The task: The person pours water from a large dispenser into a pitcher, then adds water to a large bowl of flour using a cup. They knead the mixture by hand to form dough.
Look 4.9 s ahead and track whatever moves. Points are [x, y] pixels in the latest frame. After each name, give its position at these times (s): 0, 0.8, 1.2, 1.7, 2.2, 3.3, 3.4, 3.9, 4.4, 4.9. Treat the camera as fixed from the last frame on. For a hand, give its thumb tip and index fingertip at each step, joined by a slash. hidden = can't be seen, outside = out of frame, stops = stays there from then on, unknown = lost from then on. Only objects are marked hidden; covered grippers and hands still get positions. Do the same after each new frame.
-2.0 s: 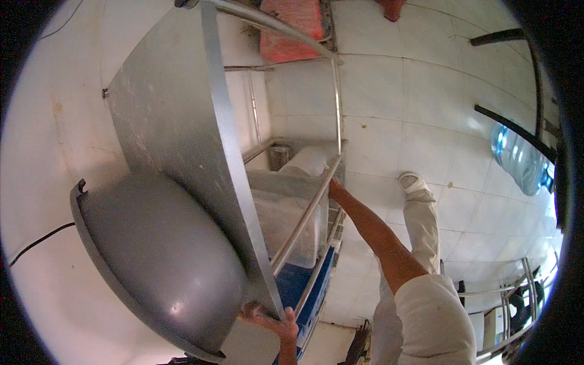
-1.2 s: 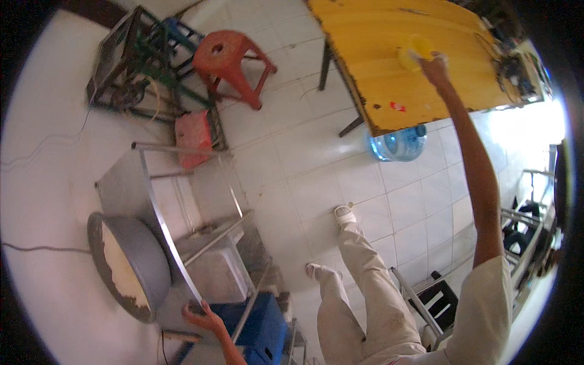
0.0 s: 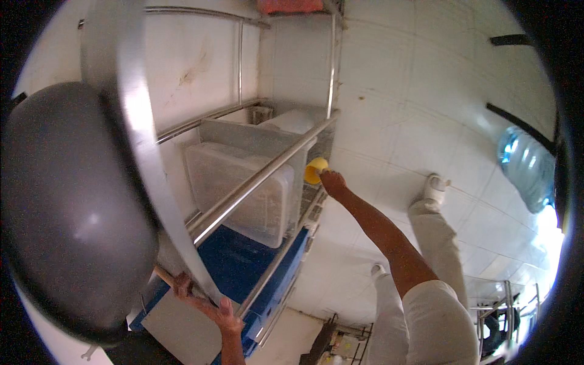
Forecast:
large grey bowl of flour: [78, 214] [78, 214] [78, 214] [90, 178] [89, 185] [81, 192] [90, 180] [72, 193] [130, 140] [76, 178]
left hand: [226, 301]/[186, 277] [259, 273]/[205, 260] [187, 276]/[186, 262] [140, 292]/[158, 273] [142, 315]/[167, 292] [109, 250]/[127, 243] [119, 267]/[138, 259] [90, 224]/[99, 214] [108, 263]/[123, 255] [98, 246]/[109, 238]
right hand: [323, 182]/[321, 176] [458, 196]/[461, 184] unknown

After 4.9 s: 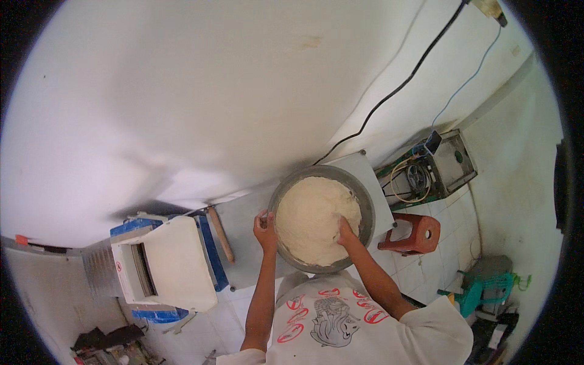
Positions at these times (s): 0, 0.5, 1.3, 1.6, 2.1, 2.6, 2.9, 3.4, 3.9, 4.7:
left hand: [272, 214]/[268, 212] [292, 257]/[280, 249] [294, 256]/[289, 250] [296, 255]/[285, 244] [294, 256]/[284, 246] [295, 256]/[287, 248] [286, 252]/[272, 241] [287, 245]/[273, 231] [302, 257]/[289, 245] [293, 250]/[276, 238]
right hand: [336, 215]/[330, 219] [299, 216]/[301, 207] [299, 214]/[298, 206] [290, 232]/[288, 230] [282, 225]/[283, 222] [307, 198]/[312, 190] [322, 215]/[321, 203] [314, 216]/[315, 206] [283, 216]/[282, 213] [317, 232]/[318, 223]

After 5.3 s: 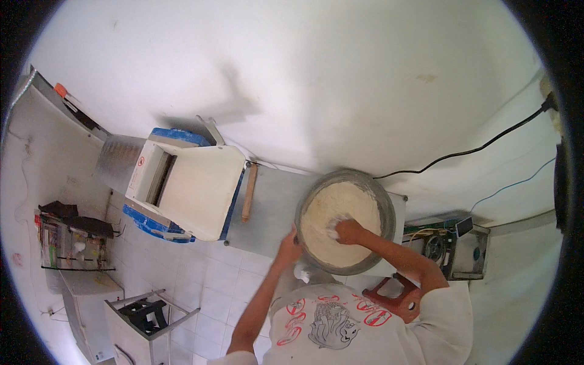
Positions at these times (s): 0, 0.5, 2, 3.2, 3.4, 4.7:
left hand: [306, 242]/[296, 225] [314, 257]/[298, 241] [312, 256]/[295, 237] [306, 257]/[288, 239] [315, 271]/[301, 254] [319, 249]/[293, 233]
right hand: [336, 239]/[336, 230] [312, 227]/[314, 220] [321, 232]/[320, 224] [316, 250]/[315, 241] [320, 243]/[317, 236] [311, 233]/[305, 222]

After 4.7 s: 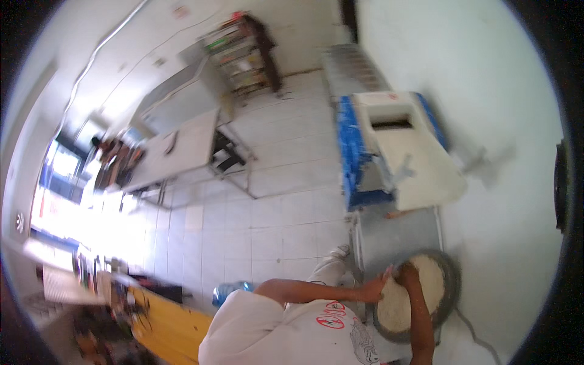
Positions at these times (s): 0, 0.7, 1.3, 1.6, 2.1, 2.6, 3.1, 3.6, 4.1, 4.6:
large grey bowl of flour: [415, 295] [417, 283] [416, 281] [413, 295] [409, 295] [412, 295] [411, 294] [399, 298] stops
left hand: [384, 292]/[392, 263] [387, 297]/[394, 266] [389, 290]/[398, 262] [397, 279]/[413, 256] [372, 288]/[381, 261] [379, 285]/[386, 260] [422, 256]/[428, 242] [385, 267]/[382, 260] [420, 259]/[420, 253] [389, 262]/[390, 254]
right hand: [393, 278]/[399, 268] [396, 275]/[400, 267] [399, 277]/[407, 269] [409, 310]/[419, 302] [383, 282]/[391, 275] [384, 286]/[388, 278] [384, 304]/[395, 300] [408, 294]/[411, 302] [402, 301]/[399, 309] [413, 289]/[411, 299]

